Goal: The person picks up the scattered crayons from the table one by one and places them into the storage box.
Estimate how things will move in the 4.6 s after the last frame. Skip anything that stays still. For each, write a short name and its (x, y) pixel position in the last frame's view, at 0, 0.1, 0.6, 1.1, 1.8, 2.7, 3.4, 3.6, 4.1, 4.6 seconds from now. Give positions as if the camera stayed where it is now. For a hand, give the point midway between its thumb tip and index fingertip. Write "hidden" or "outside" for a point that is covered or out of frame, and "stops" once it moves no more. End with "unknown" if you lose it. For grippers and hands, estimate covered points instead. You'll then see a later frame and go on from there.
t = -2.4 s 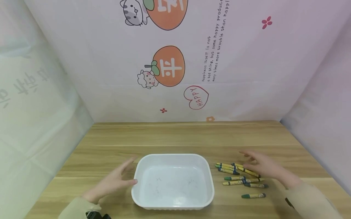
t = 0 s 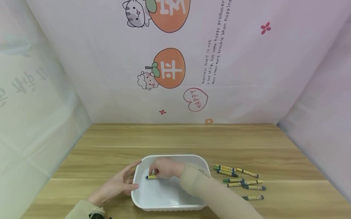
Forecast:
yellow crayon in yellow wrapper: (247, 173) (247, 173) (247, 173) (247, 173) hidden (247, 172) (234, 161) (220, 156) (180, 153) (159, 171)
right hand: (156, 176) (157, 177) (157, 174) (167, 161) (216, 160) (247, 171) (234, 162) (220, 156) (182, 156) (160, 172)

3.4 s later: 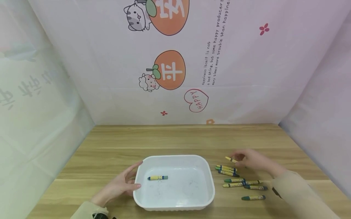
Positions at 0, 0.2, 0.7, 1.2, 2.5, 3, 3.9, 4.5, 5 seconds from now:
yellow crayon in yellow wrapper: (235, 161) (220, 156) (180, 153) (160, 171) (160, 182) stops
right hand: (235, 162) (221, 156) (183, 156) (161, 172) (159, 176) (181, 166) (235, 165) (253, 177) (252, 182)

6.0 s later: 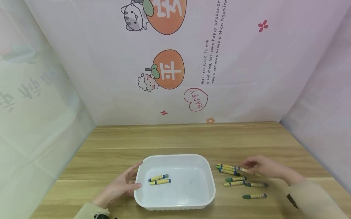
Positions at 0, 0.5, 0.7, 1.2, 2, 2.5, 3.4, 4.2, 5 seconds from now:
pale yellow crayon in yellow wrapper: (245, 170) (210, 159) (189, 157) (162, 171) (161, 185) stops
right hand: (246, 169) (210, 158) (189, 159) (161, 173) (160, 184) (159, 173) (201, 166) (241, 170) (253, 184)

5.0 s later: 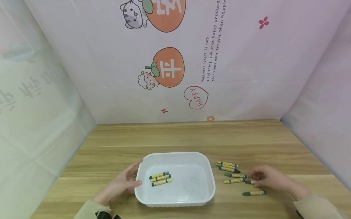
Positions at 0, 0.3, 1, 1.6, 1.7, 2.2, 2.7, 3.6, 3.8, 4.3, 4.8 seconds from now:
dark blue crayon in yellow wrapper: (256, 182) (256, 182) (241, 164) (183, 155) (175, 157) (159, 176) (162, 187) stops
right hand: (253, 182) (255, 183) (239, 166) (183, 157) (175, 159) (160, 179) (162, 189) (171, 177) (177, 174) (200, 173) (218, 171)

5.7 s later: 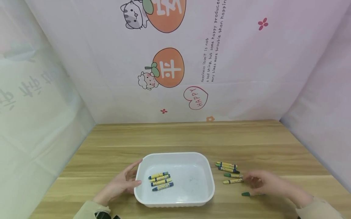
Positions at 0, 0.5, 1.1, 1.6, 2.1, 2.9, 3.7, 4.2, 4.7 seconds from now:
dark green crayon in yellow wrapper: (253, 193) (253, 194) (243, 183) (222, 172) (182, 160) (159, 171) (159, 168) stops
right hand: (249, 188) (252, 196) (241, 182) (220, 171) (181, 160) (159, 172) (158, 169) (168, 162) (189, 168)

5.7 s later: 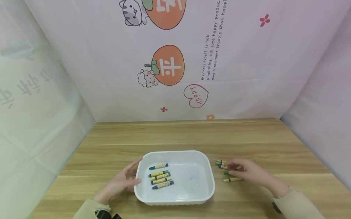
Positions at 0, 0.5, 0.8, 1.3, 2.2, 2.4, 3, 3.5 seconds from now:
light yellow crayon in yellow wrapper: (233, 179) (233, 180) (233, 180) (233, 179) (198, 159) (180, 158) (159, 169) (159, 171)
right hand: (229, 169) (231, 179) (232, 180) (230, 178) (198, 157) (179, 157) (159, 170) (159, 170)

